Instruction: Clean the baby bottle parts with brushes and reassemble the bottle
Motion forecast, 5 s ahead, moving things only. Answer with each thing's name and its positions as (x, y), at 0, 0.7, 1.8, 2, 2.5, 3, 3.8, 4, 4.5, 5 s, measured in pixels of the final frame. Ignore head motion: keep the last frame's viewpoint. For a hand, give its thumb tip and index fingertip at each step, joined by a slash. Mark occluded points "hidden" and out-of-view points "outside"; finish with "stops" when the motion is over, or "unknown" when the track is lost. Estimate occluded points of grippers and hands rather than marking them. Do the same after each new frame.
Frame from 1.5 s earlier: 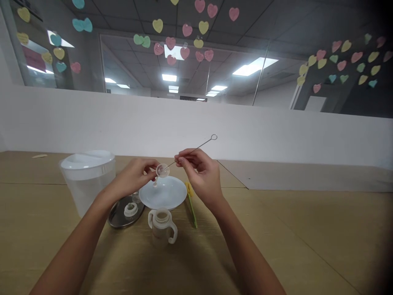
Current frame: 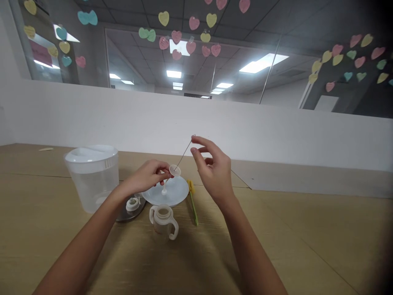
thin wire straw brush: (183, 156) (176, 161) (169, 168) (175, 164) (201, 156) (215, 151) (179, 177) (177, 177) (177, 183) (173, 185)
bottle straw with disc and weighted ball: (169, 177) (165, 177) (162, 172) (165, 173) (173, 173) (161, 170) (167, 193) (167, 185) (166, 169) (170, 187)
left hand: (173, 175)/(173, 179) (169, 175)/(170, 180) (168, 172)/(170, 174) (169, 170)/(172, 172) (174, 172)/(177, 173) (162, 169)/(162, 169) (162, 192)/(166, 196) (164, 184)/(166, 188) (169, 166)/(173, 167) (173, 184)/(175, 189)
right hand: (194, 149)/(192, 137) (186, 154)/(187, 156) (168, 165)/(168, 167) (176, 158)/(174, 162) (220, 140)/(218, 145) (233, 136)/(232, 139) (183, 166)/(182, 166) (184, 170)/(183, 168) (190, 180)/(188, 181) (184, 177)/(184, 178)

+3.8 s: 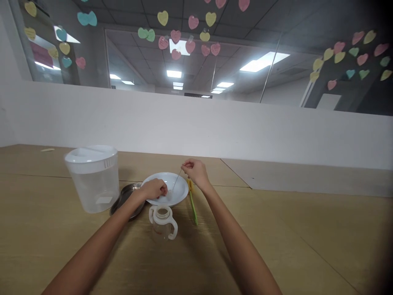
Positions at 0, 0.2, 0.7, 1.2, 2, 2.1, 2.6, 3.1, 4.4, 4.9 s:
thin wire straw brush: (178, 177) (177, 177) (177, 183) (173, 185) (159, 191) stops
bottle straw with disc and weighted ball: (166, 193) (167, 185) (165, 169) (168, 187) (162, 215) stops
white screw collar ring: (132, 204) (132, 204) (132, 204) (132, 204) (132, 204) (132, 204) (129, 203) (171, 176) (175, 164) (173, 168)
clear silicone nipple: hidden hidden hidden hidden hidden hidden hidden (166, 171) (169, 160) (169, 167)
left hand: (162, 192)/(166, 196) (164, 184)/(166, 188) (168, 166)/(172, 167) (172, 184)/(174, 189) (147, 196)/(151, 195) (139, 196)/(141, 195) (128, 196)/(132, 194) (165, 172)/(172, 170) (170, 167)/(174, 152) (171, 171)/(165, 166)
right hand: (183, 166)/(182, 166) (184, 170)/(182, 168) (189, 180)/(188, 181) (184, 177)/(184, 178) (169, 206)/(162, 192) (166, 207)/(160, 190) (166, 205)/(163, 187) (161, 182)/(161, 170) (167, 169)/(170, 155) (166, 176)/(170, 160)

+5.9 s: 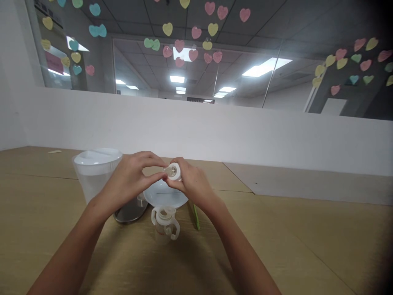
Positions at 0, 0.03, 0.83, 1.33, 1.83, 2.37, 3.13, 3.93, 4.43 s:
white screw collar ring: (174, 171) (174, 171) (176, 173) (175, 179) (176, 191) (176, 205) (165, 211) (166, 214) (167, 215)
clear silicone nipple: (170, 171) (170, 171) (170, 172) (169, 179) (169, 191) (175, 204) (165, 204) (166, 208) (168, 208)
left hand: (167, 172)/(169, 168) (166, 172)/(169, 168) (168, 173)/(172, 167) (165, 179)/(165, 178) (161, 195)/(156, 195) (149, 208)/(162, 203) (155, 218)/(156, 211) (155, 223)/(155, 214) (154, 228)/(160, 215)
right hand: (165, 177)/(172, 168) (165, 177)/(172, 168) (166, 179)/(171, 167) (166, 188)/(171, 174) (173, 202)/(170, 191) (179, 214)/(169, 207) (170, 208)/(159, 207) (165, 198)/(174, 204) (170, 222)/(171, 210)

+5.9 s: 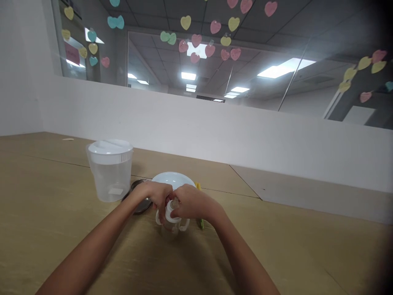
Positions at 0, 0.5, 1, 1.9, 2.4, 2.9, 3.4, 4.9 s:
clear dome bottle cap: hidden hidden (148, 184) (171, 187) (176, 199) stops
left hand: (162, 225)/(166, 214) (159, 213)/(168, 200) (146, 190)/(150, 185) (169, 189)/(175, 178) (171, 203)/(183, 193) (172, 205)/(181, 194) (173, 205)/(182, 194) (175, 216)/(174, 204)
right hand: (173, 216)/(171, 206) (173, 217)/(172, 198) (178, 201)/(180, 205) (191, 184)/(183, 187) (185, 201)/(184, 198) (182, 202)/(183, 199) (183, 203)/(188, 206) (171, 203)/(168, 191)

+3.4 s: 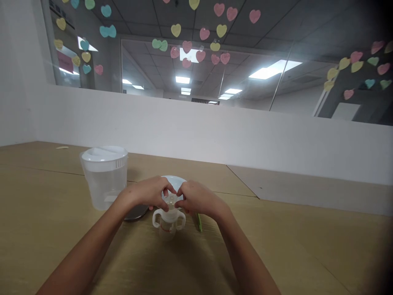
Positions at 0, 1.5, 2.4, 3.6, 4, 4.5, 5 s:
clear dome bottle cap: (171, 201) (170, 200) (176, 185) hidden hidden hidden hidden
left hand: (168, 209)/(177, 197) (171, 220)/(169, 208) (169, 216)/(168, 203) (169, 217)/(167, 203) (170, 217)/(168, 205) (171, 223)/(168, 206) (172, 223)/(170, 205)
right hand: (178, 206)/(183, 210) (166, 207)/(163, 195) (179, 184)/(179, 180) (165, 212)/(168, 205) (168, 211)/(167, 204) (163, 217)/(165, 203) (165, 204)/(168, 199)

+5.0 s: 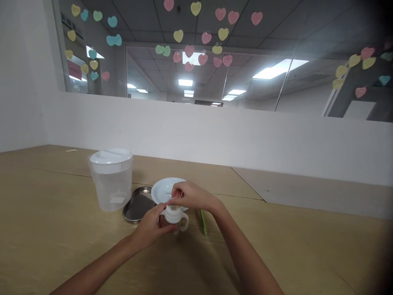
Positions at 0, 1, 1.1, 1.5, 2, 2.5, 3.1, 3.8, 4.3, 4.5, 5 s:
bottle straw with disc and weighted ball: hidden (183, 189) (186, 191) (174, 196) (169, 197) (171, 194) (173, 192) (176, 196) (178, 197) (176, 198) (177, 195)
white screw collar ring: (173, 211) (190, 174) (192, 175) (179, 190) (172, 194) (178, 187) (179, 187) (173, 177) (174, 180) (175, 181) (175, 175)
clear silicone nipple: (174, 202) (195, 168) (195, 169) (181, 184) (178, 189) (183, 183) (184, 182) (180, 177) (185, 178) (184, 178) (195, 168)
left hand: (177, 225)/(175, 207) (175, 226)/(172, 200) (175, 226)/(172, 201) (176, 227)/(175, 207) (175, 225)/(175, 204) (165, 203)/(168, 192) (168, 193)/(170, 190) (181, 183)/(179, 164) (178, 185)/(181, 160) (179, 187)/(182, 162) (181, 183)/(180, 157)
right hand: (170, 206)/(173, 201) (200, 164)/(195, 161) (199, 165)/(194, 163) (182, 182)/(178, 179) (177, 182)/(176, 181) (184, 176)/(183, 176) (184, 176)/(184, 176) (177, 175)/(176, 171) (181, 183)/(179, 176) (182, 184)/(181, 179) (194, 167)/(194, 167)

